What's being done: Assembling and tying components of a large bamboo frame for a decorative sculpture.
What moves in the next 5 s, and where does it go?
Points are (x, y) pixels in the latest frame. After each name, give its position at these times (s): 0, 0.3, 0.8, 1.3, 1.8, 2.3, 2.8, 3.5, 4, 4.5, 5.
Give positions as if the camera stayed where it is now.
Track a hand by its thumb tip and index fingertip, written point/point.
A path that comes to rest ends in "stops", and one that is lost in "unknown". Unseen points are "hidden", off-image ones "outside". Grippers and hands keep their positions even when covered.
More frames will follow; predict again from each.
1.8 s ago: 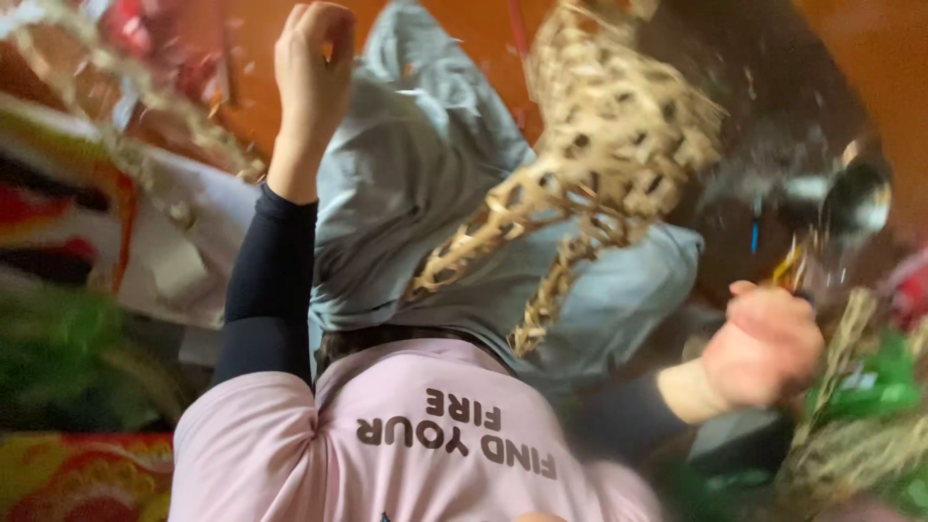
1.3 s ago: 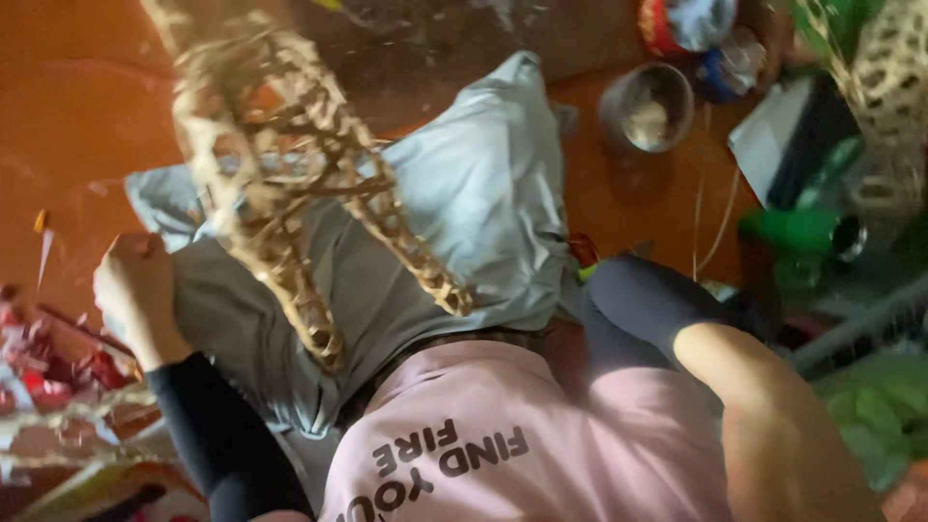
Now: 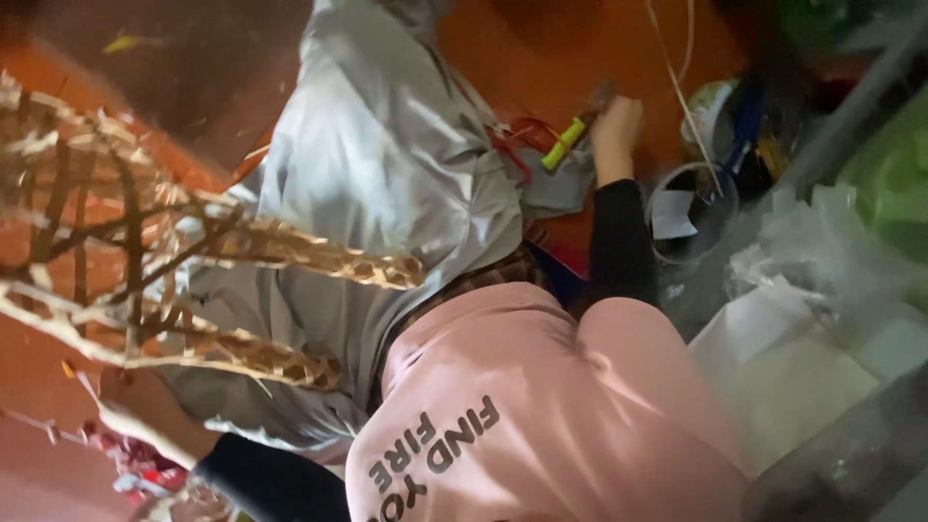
woven bamboo horse frame: (87, 218) (87, 218) (87, 218) (153, 154) (145, 157) (152, 148) (152, 149) (204, 106) (143, 175) (111, 247) (93, 249)
orange tying strip: hidden (656, 21) (190, 182) (285, 160) (311, 171) (359, 173) (296, 168) (229, 163) (205, 201) (213, 240) (365, 219)
left hand: (124, 370)/(139, 372) (75, 342)/(75, 336) (297, 265)/(288, 234) (274, 153)/(278, 137) (269, 155)/(259, 143) (284, 167)/(288, 167) (264, 172)/(247, 139) (277, 156)/(282, 142) (298, 246)/(294, 245) (285, 305)/(267, 290) (234, 253)/(221, 229)
right hand: (609, 108)/(610, 109) (636, 49)/(641, 43) (219, 136)/(195, 151) (161, 177)/(162, 188) (184, 181)/(181, 188) (198, 166)/(214, 168) (183, 160)/(212, 157) (155, 232)/(125, 230) (166, 221)/(170, 210) (230, 225)/(229, 221) (248, 234)/(242, 237)

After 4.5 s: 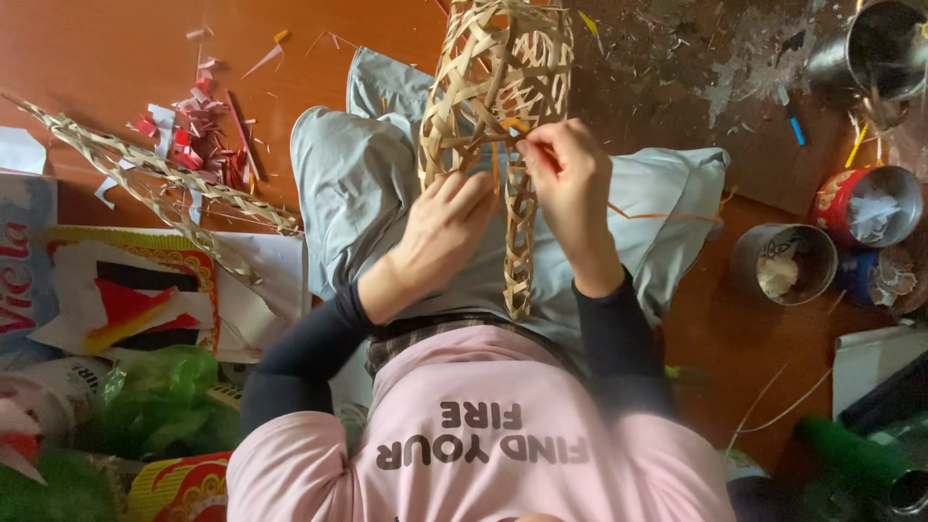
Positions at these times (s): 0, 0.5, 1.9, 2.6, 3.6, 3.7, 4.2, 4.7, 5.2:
woven bamboo horse frame: (496, 87) (493, 79) (499, 79) (489, 84) (500, 71) (501, 71) (496, 65) (504, 71) (506, 59)
orange tying strip: (508, 138) (626, 212) (579, 236) (497, 178) (630, 231) (502, 246) (589, 177) (575, 247) (500, 200)
left hand: (489, 215)/(495, 196) (516, 157)/(530, 138) (496, 122)/(506, 110) (509, 143)/(503, 147) (512, 174)/(507, 147) (520, 164)/(512, 150) (519, 153)/(504, 134) (510, 163)/(527, 147) (500, 124)/(504, 115)
right hand: (526, 140)/(534, 138) (533, 155)/(536, 153) (512, 179)/(512, 174) (488, 222)/(496, 226) (534, 221)/(525, 217) (526, 224)/(512, 214) (514, 160)/(519, 154) (523, 162)/(536, 140) (514, 176)/(515, 179)

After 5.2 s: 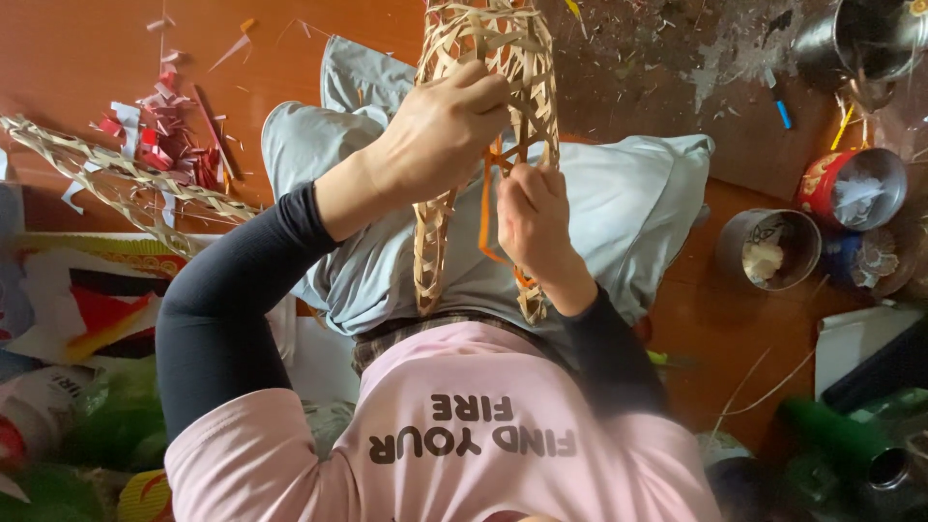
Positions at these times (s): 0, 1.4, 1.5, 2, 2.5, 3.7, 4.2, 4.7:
woven bamboo horse frame: (490, 73) (497, 101) (497, 101) (497, 101) (497, 101) (493, 94) (502, 88) (509, 76)
orange tying strip: (487, 210) (396, 162) (396, 162) (430, 224) (514, 239) (525, 266) stops
red-handled scissors: hidden hidden hidden (691, 318) (560, 220) hidden hidden hidden
left hand: (486, 136)/(489, 127) (346, 162)/(328, 115) (354, 151)/(337, 112) (421, 160)/(412, 138) (509, 274)/(508, 265) (400, 171)/(420, 110) (452, 156)/(432, 99) (445, 108)/(429, 52)
right hand: (502, 185)/(503, 189) (641, 297)/(650, 277) (630, 300)/(650, 279) (681, 315)/(691, 296) (535, 254)/(578, 202) (569, 161)/(597, 99) (577, 128)/(570, 36) (572, 153)/(622, 78)

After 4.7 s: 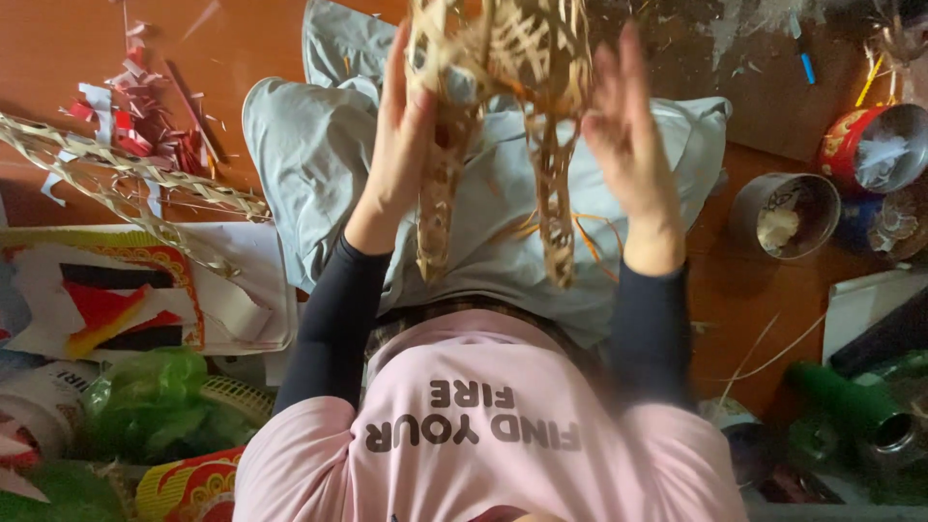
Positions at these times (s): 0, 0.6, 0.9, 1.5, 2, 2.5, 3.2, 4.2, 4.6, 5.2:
woven bamboo horse frame: (496, 51) (507, 34) (506, 31) (519, 46) (540, 5) outside (327, 39) outside outside outside
woven bamboo leg piece: (123, 203) (123, 203) (123, 203) (123, 203) (123, 203) (123, 203) (81, 263) (618, 143) (691, 68) (564, 221)
left hand: (424, 94)/(406, 26) (465, 139)/(416, 62) (463, 138)/(416, 68) (476, 186)/(427, 100) (504, 215)/(478, 150) (320, 169)/(325, 167) (164, 286)/(90, 293) (263, 23)/outside (302, 32)/(311, 38) (306, 16)/outside
right hand: (566, 135)/(620, 51) (541, 165)/(540, 136) (546, 156)/(539, 141) (558, 145)/(553, 133) (537, 162)/(585, 108) (512, 141)/(520, 102) (491, 88)/(497, 49) (649, 127)/(661, 58) (624, 179)/(637, 107) (492, 200)/(497, 145)

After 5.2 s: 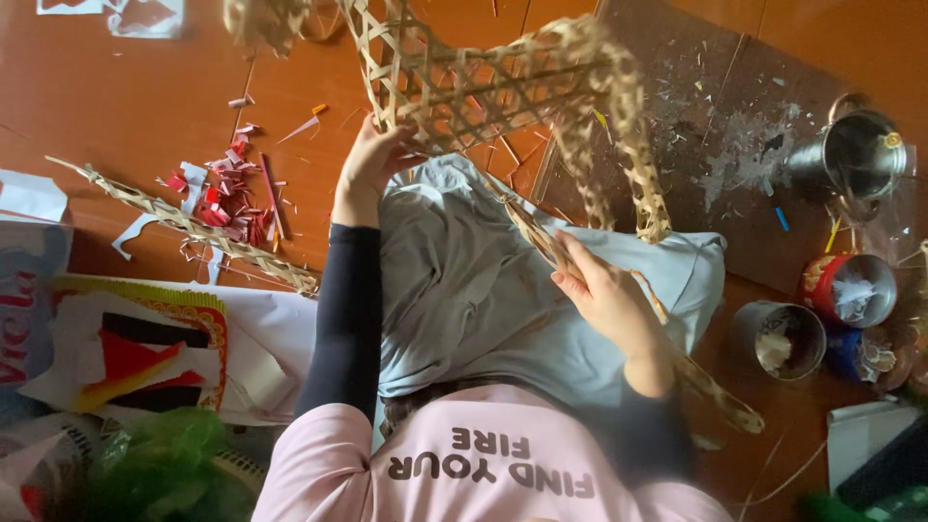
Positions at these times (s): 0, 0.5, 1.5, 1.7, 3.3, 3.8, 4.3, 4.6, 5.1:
woven bamboo horse frame: (486, 84) (404, 73) (378, 43) (383, 30) hidden hidden hidden (464, 66) (476, 38)
woven bamboo leg piece: (624, 297) (636, 276) (469, 97) (459, 93) (508, 128) (512, 130) (516, 132) (520, 134) (511, 113)
left hand: (408, 125)/(409, 110) (443, 147)/(397, 108) (401, 101)/(336, 64) (398, 98)/(343, 74) (464, 35)/(421, 11) unknown
right hand: (556, 276)/(563, 230) (564, 244)/(576, 197) (471, 128)/(472, 84) (460, 121)/(463, 76) (494, 64)/(502, 38) (454, 182)/(445, 175) (457, 195)/(448, 189) (509, 234)/(515, 243) (496, 130)/(508, 102)

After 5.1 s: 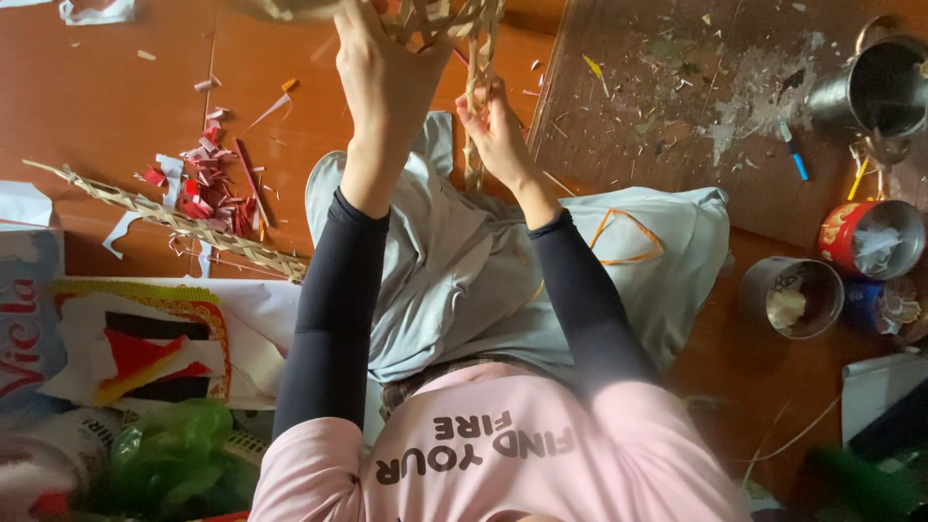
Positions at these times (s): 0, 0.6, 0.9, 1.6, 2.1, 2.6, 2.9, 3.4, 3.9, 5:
woven bamboo horse frame: (428, 17) (419, 46) (510, 39) (510, 70) (468, 83) (489, 80) (484, 88) (492, 80) (520, 60) (530, 100)
orange tying strip: (621, 220) (621, 220) (621, 220) (621, 220) (609, 253) (540, 185) (560, 161) (601, 201) (514, 122) hidden
woven bamboo leg piece: (477, 94) (477, 109) (479, 182) (490, 210) (484, 229) (500, 250) (494, 243) (493, 247) (503, 225) (513, 243)
left hand: (431, 29)/(378, 2) (410, 22)/(394, 36) (383, 70)/(378, 56) (448, 95)/(441, 114) (436, 108)/(431, 133) (499, 157)/(502, 136) (469, 168)/(475, 163) (454, 181)/(460, 174) (451, 143)/(453, 128) (444, 140)/(446, 137)
right hand: (462, 114)/(471, 83) (459, 119)/(464, 93) (451, 166)/(455, 145) (469, 169)/(476, 154) (616, 228)/(622, 224) (527, 189)/(526, 191) (565, 158)/(571, 172) (461, 190)/(460, 174) (513, 123)/(515, 121) (487, 155)/(477, 163)

